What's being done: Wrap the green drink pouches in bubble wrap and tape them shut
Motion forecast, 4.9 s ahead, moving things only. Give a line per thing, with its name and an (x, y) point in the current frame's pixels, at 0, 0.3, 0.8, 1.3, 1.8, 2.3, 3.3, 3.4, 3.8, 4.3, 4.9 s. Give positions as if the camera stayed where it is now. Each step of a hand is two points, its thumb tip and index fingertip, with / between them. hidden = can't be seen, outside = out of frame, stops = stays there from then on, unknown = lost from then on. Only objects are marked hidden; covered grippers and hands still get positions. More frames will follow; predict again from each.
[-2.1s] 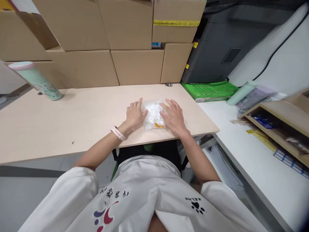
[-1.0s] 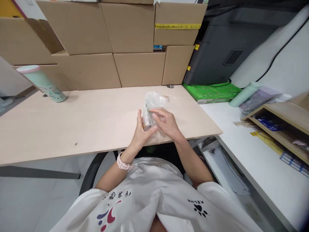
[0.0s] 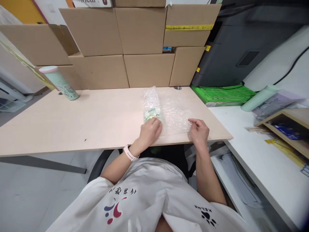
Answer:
green and white drink pouch: (152, 116) (138, 119) (153, 121) (155, 121) (139, 120) (133, 126) (142, 117) (144, 118) (148, 122) (150, 125) (154, 121)
clear bubble wrap sheet: (167, 115) (162, 115) (175, 117) (171, 119) (168, 120) (170, 119) (172, 119) (172, 118) (176, 120) (177, 119) (180, 118)
left hand: (163, 124)/(160, 127) (129, 121)/(127, 121) (148, 127)/(145, 120) (147, 140)/(148, 135) (113, 127)/(114, 126) (120, 132)/(119, 126) (147, 123)/(144, 114) (158, 128)/(158, 119) (163, 138)/(164, 139) (140, 128)/(141, 123) (144, 123)/(147, 117)
right hand: (195, 123)/(188, 115) (199, 122)/(191, 117) (211, 120)/(215, 107) (161, 115)/(158, 112) (145, 114)/(141, 111) (139, 119)/(136, 120) (149, 126)/(145, 120) (158, 126)/(151, 125) (159, 126)/(152, 127) (160, 126)/(157, 127) (164, 130)/(156, 125)

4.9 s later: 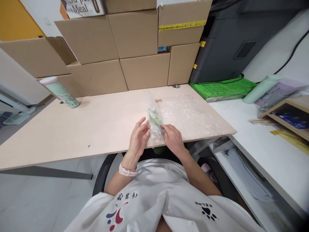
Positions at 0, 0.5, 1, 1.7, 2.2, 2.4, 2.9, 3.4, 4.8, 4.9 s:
green and white drink pouch: (154, 122) (174, 124) (169, 126) (179, 125) (172, 136) (171, 138) (171, 141) (164, 120) (144, 124) (143, 125)
clear bubble wrap sheet: (181, 117) (187, 116) (182, 116) (170, 116) (169, 125) (167, 124) (171, 139) (163, 121) (146, 114) (144, 116)
left hand: (145, 125)/(147, 118) (187, 141)/(186, 127) (161, 130)/(159, 124) (196, 146)/(200, 131) (174, 160)/(186, 158) (178, 160)/(190, 153) (151, 112)/(173, 123) (159, 124)/(153, 114) (139, 125)/(129, 117) (140, 127)/(129, 116)
right hand: (166, 130)/(157, 125) (197, 134)/(188, 131) (166, 151)/(170, 127) (197, 130)/(198, 125) (181, 143)/(174, 151) (175, 147)/(171, 148) (179, 153)/(171, 143) (167, 124)/(178, 112) (145, 123)/(141, 124) (147, 122)/(141, 123)

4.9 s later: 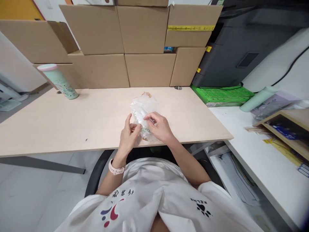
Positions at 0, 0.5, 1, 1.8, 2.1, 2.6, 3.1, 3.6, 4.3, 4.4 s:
green and white drink pouch: (144, 123) (148, 123) (149, 121) (154, 124) (154, 124) (146, 115) (130, 127) (139, 124) (152, 125) (153, 126)
clear bubble wrap sheet: (145, 114) (158, 116) (163, 116) (168, 119) (174, 119) (174, 119) (169, 120) (175, 119) (177, 119) (178, 119)
left hand: (141, 125)/(130, 113) (142, 128)/(145, 123) (152, 129)/(153, 127) (159, 137)/(158, 130) (137, 134)/(134, 125) (111, 133)/(101, 124) (117, 133)/(117, 127) (132, 129)/(129, 116) (163, 143)/(167, 139) (155, 135)/(157, 130)
right hand: (149, 120)/(143, 121) (182, 119)/(176, 117) (188, 124)/(184, 122) (195, 123)/(191, 115) (161, 121)/(159, 116) (155, 111)/(150, 108) (138, 124)/(133, 122) (144, 133)/(141, 121) (168, 130)/(165, 131) (169, 133)/(161, 130)

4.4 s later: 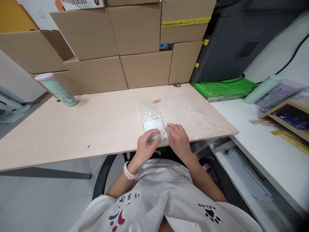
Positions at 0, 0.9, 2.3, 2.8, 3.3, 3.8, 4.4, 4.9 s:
green and white drink pouch: (154, 128) (176, 122) (165, 126) (168, 128) (171, 133) (172, 144) (177, 141) (163, 129)
clear bubble wrap sheet: (180, 118) (184, 116) (164, 118) (167, 119) (168, 123) (167, 134) (174, 140) (162, 130)
left hand: (158, 137)/(160, 131) (187, 132)/(181, 117) (168, 134)/(170, 119) (170, 137)/(170, 126) (169, 146)/(169, 137) (159, 124)/(165, 113) (149, 118)/(160, 112) (156, 118)/(153, 113)
right hand: (172, 134)/(164, 131) (196, 140)/(191, 135) (176, 138)/(173, 134) (180, 140)/(175, 139) (181, 145)/(178, 148) (180, 155)/(175, 148) (188, 155)/(185, 138) (171, 135)/(174, 134)

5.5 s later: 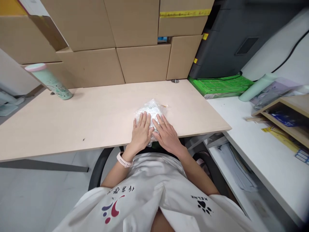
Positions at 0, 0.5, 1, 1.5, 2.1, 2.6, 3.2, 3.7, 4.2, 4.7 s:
green and white drink pouch: (151, 119) (151, 120) (130, 120) (157, 117) (134, 126) (151, 124) (127, 128) (124, 126) (124, 125) (146, 123)
clear bubble wrap sheet: (151, 118) (151, 121) (131, 110) (160, 112) (152, 115) (174, 117) (169, 117) (166, 118) (168, 118) (173, 116)
left hand: (154, 128)/(152, 114) (147, 130)/(144, 117) (137, 130)/(141, 128) (157, 122)/(152, 111) (138, 130)/(130, 118) (159, 139)/(159, 123) (114, 128)/(109, 121) (115, 129)/(114, 124) (119, 124)/(111, 114) (160, 135)/(161, 125)
right hand: (153, 133)/(150, 120) (167, 125)/(163, 122) (141, 130)/(140, 124) (165, 123)/(165, 116) (139, 136)/(136, 127) (161, 123)/(157, 117) (128, 144)/(125, 130) (128, 135)/(120, 134) (123, 147)/(123, 128) (160, 125)/(158, 123)

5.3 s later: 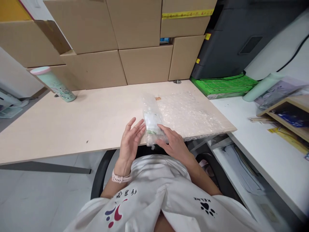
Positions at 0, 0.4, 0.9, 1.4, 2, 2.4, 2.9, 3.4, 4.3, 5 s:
green and white drink pouch: (154, 126) (172, 117) (174, 119) (182, 124) (179, 127) (177, 132) (173, 140) (173, 138) (166, 118) (162, 117)
clear bubble wrap sheet: (181, 118) (185, 115) (188, 114) (181, 114) (166, 119) (162, 125) (163, 132) (169, 132) (166, 119) (163, 118)
left hand: (134, 128)/(138, 118) (183, 126)/(185, 111) (186, 132)/(181, 117) (170, 126)/(170, 114) (172, 128)/(171, 117) (169, 129)/(166, 118) (160, 124)/(160, 118) (149, 123)/(156, 116) (165, 130)/(159, 115) (163, 131)/(160, 117)
right hand: (155, 141)/(156, 123) (185, 126)/(182, 117) (184, 137)/(181, 124) (184, 132)/(182, 128) (188, 132)/(183, 131) (188, 135)/(182, 132) (177, 146)/(175, 136) (176, 144)/(172, 132) (165, 133)/(165, 120) (168, 127)/(169, 110)

